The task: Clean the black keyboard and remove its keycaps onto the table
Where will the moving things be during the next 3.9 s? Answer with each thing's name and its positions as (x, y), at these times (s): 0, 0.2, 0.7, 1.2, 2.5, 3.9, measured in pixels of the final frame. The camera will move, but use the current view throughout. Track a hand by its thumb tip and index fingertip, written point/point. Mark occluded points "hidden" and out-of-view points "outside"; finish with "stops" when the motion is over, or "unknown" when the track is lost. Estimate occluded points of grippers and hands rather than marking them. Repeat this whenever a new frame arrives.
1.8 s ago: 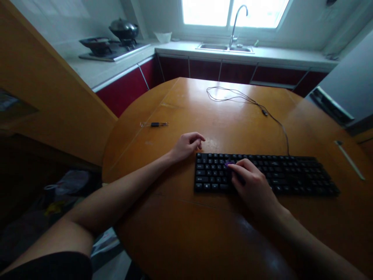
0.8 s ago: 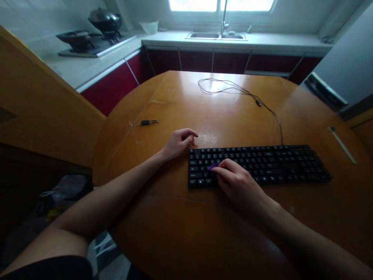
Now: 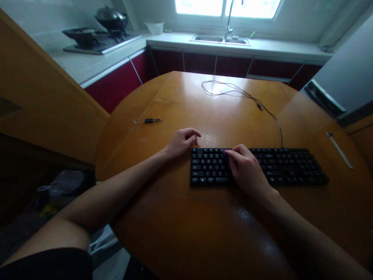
small purple cleaning tool: (226, 152) (200, 187) (218, 164) (238, 150) (218, 147) (208, 176)
right hand: (230, 157)/(223, 156) (209, 193)/(200, 195) (224, 171)/(216, 172) (241, 155)/(234, 153) (224, 156)/(215, 152) (216, 185)/(207, 184)

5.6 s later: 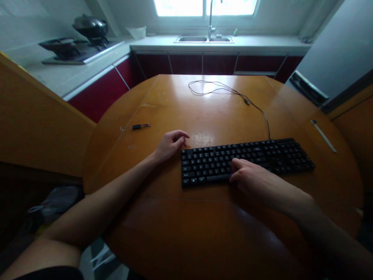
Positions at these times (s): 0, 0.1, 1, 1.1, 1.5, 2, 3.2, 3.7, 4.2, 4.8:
small purple cleaning tool: (231, 179) (229, 179) (211, 176) (214, 177) (241, 172) (217, 159) (225, 145) (220, 147) (225, 147) (232, 157)

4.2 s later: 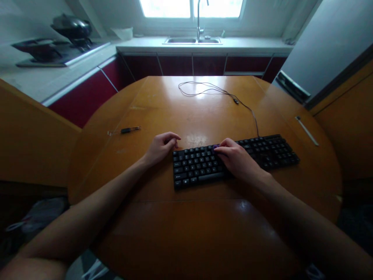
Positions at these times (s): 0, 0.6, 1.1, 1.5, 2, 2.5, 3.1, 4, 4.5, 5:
small purple cleaning tool: (216, 147) (224, 156) (224, 147) (224, 155) (223, 153) (218, 154) (224, 157) (224, 159) (221, 163) (225, 154)
right hand: (222, 150)/(215, 152) (227, 158)/(222, 160) (227, 153)/(223, 153) (228, 159)/(223, 163) (227, 155)/(223, 159) (223, 158)/(218, 163) (230, 160)/(228, 167) (229, 162)/(227, 167) (226, 166)/(225, 172) (228, 157)/(226, 160)

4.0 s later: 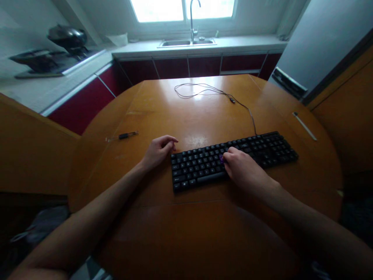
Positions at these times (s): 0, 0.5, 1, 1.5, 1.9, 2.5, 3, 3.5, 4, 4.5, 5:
small purple cleaning tool: (223, 159) (219, 163) (223, 154) (217, 162) (216, 161) (228, 150) (228, 151) (229, 151) (225, 156) (216, 164) (238, 137)
right hand: (227, 162)/(226, 167) (224, 166)/(224, 172) (226, 157)/(225, 161) (222, 164)/(220, 169) (221, 165)/(219, 170) (233, 153)/(230, 156) (233, 154)/(231, 157) (233, 154)/(231, 156) (229, 161)/(228, 163) (222, 169)/(219, 172) (239, 143)/(235, 143)

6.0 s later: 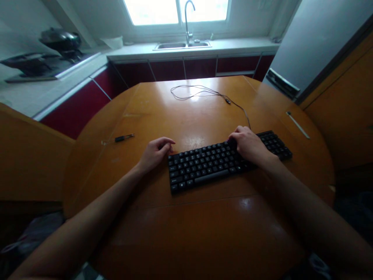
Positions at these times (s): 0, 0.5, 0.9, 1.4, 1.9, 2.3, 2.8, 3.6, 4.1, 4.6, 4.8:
small purple cleaning tool: (231, 139) (242, 136) (234, 138) (229, 144) (237, 143) (246, 141) (234, 143) (242, 147) (244, 146) stops
right hand: (238, 141)/(228, 142) (247, 138)/(240, 139) (239, 139)/(231, 141) (234, 145)/(225, 150) (240, 143)/(233, 147) (251, 141)/(244, 143) (236, 146)/(232, 146) (249, 146)/(241, 149) (251, 146)/(244, 148) stops

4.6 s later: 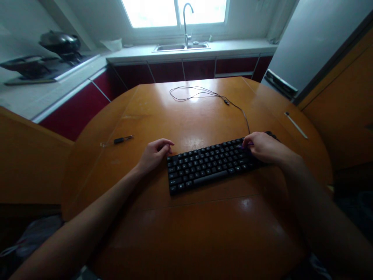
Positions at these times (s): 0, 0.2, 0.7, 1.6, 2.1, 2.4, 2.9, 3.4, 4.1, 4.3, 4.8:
small purple cleaning tool: (245, 147) (245, 147) (240, 149) (248, 162) (236, 173) (249, 166) (230, 171) (252, 160) (248, 156) (248, 156) (235, 145)
right hand: (250, 147)/(243, 149) (250, 147)/(243, 149) (243, 149)/(236, 152) (255, 163)/(248, 166) (244, 173)/(239, 179) (257, 168)/(253, 172) (236, 172)/(234, 177) (258, 161)/(255, 162) (254, 158)/(250, 159) (253, 158)/(250, 159) (240, 147)/(234, 149)

